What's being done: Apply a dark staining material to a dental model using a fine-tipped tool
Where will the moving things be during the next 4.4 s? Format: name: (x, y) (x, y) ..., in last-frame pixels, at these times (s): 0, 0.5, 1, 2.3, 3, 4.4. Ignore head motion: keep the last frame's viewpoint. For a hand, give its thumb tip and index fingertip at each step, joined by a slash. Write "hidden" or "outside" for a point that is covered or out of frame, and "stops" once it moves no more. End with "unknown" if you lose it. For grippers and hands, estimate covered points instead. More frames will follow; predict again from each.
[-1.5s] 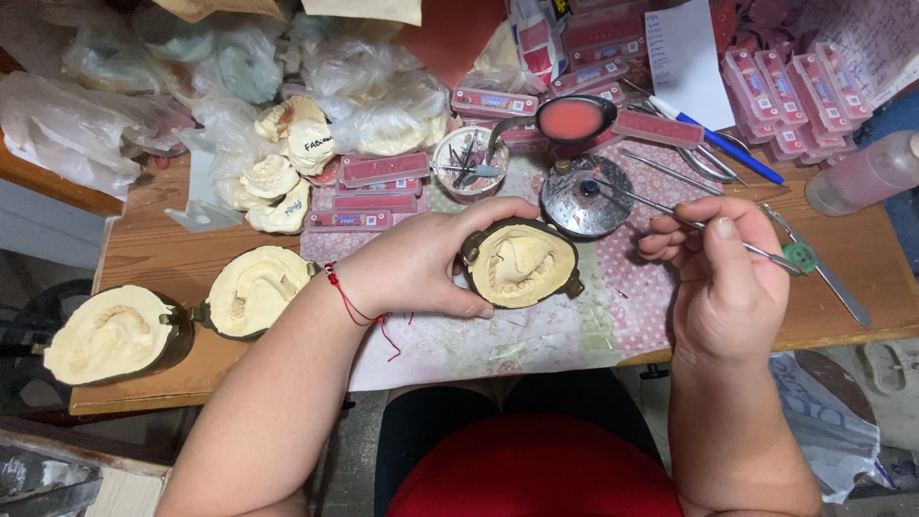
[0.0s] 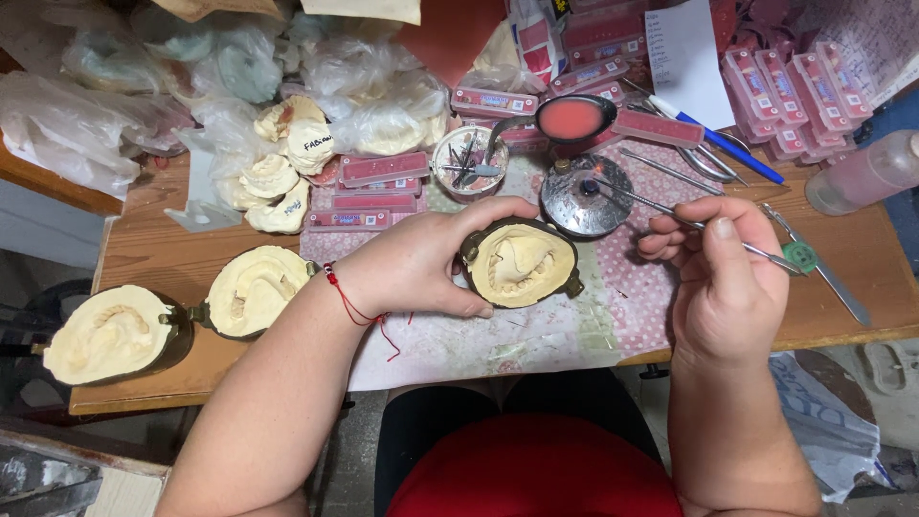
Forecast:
thin metal dental spatula: (699, 225) (699, 225) (699, 226) (699, 226) (678, 318) (608, 326)
right hand: (715, 220)/(688, 213) (714, 220)/(689, 213) (714, 220)/(688, 214) (714, 218)/(689, 212) (690, 316)/(658, 310) (597, 316)/(584, 322)

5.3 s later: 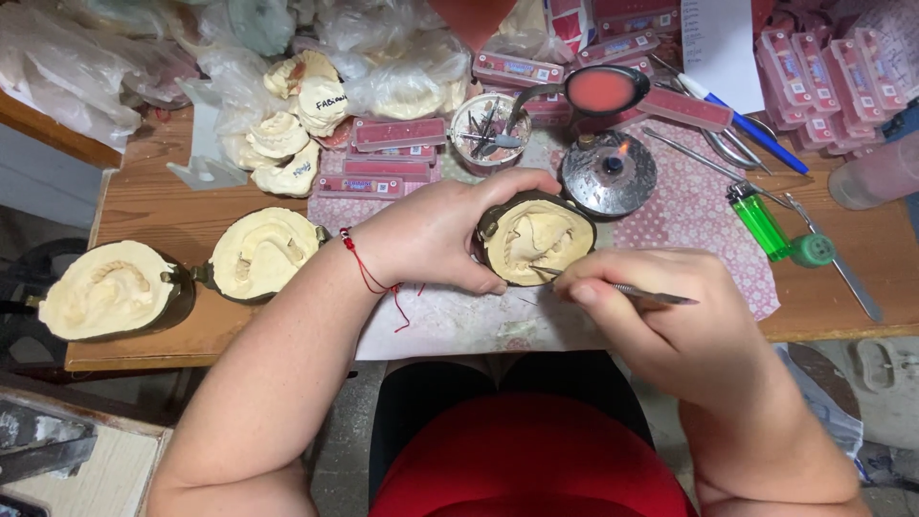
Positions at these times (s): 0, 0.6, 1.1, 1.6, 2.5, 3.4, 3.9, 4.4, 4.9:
thin metal dental spatula: (612, 286) (613, 255) (627, 247) (644, 288) (675, 302) (726, 206) stops
right hand: (580, 284)/(563, 293) (596, 253)/(570, 255) (609, 234)/(584, 248) (632, 281)/(587, 275) (671, 289)/(632, 293) (754, 199)/(713, 190) (756, 197)/(715, 190) (756, 197)/(715, 190) (753, 204)/(715, 196)

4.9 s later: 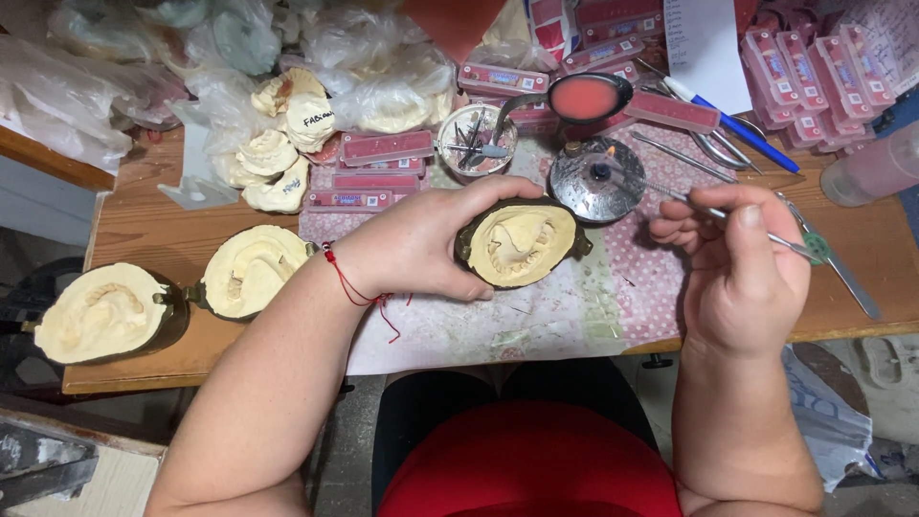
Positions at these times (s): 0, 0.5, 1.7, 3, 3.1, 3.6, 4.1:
thin metal dental spatula: (715, 213) (646, 288) (711, 210) stops
right hand: (742, 207)/(705, 198) (653, 283)/(619, 280) (734, 205)/(704, 195) stops

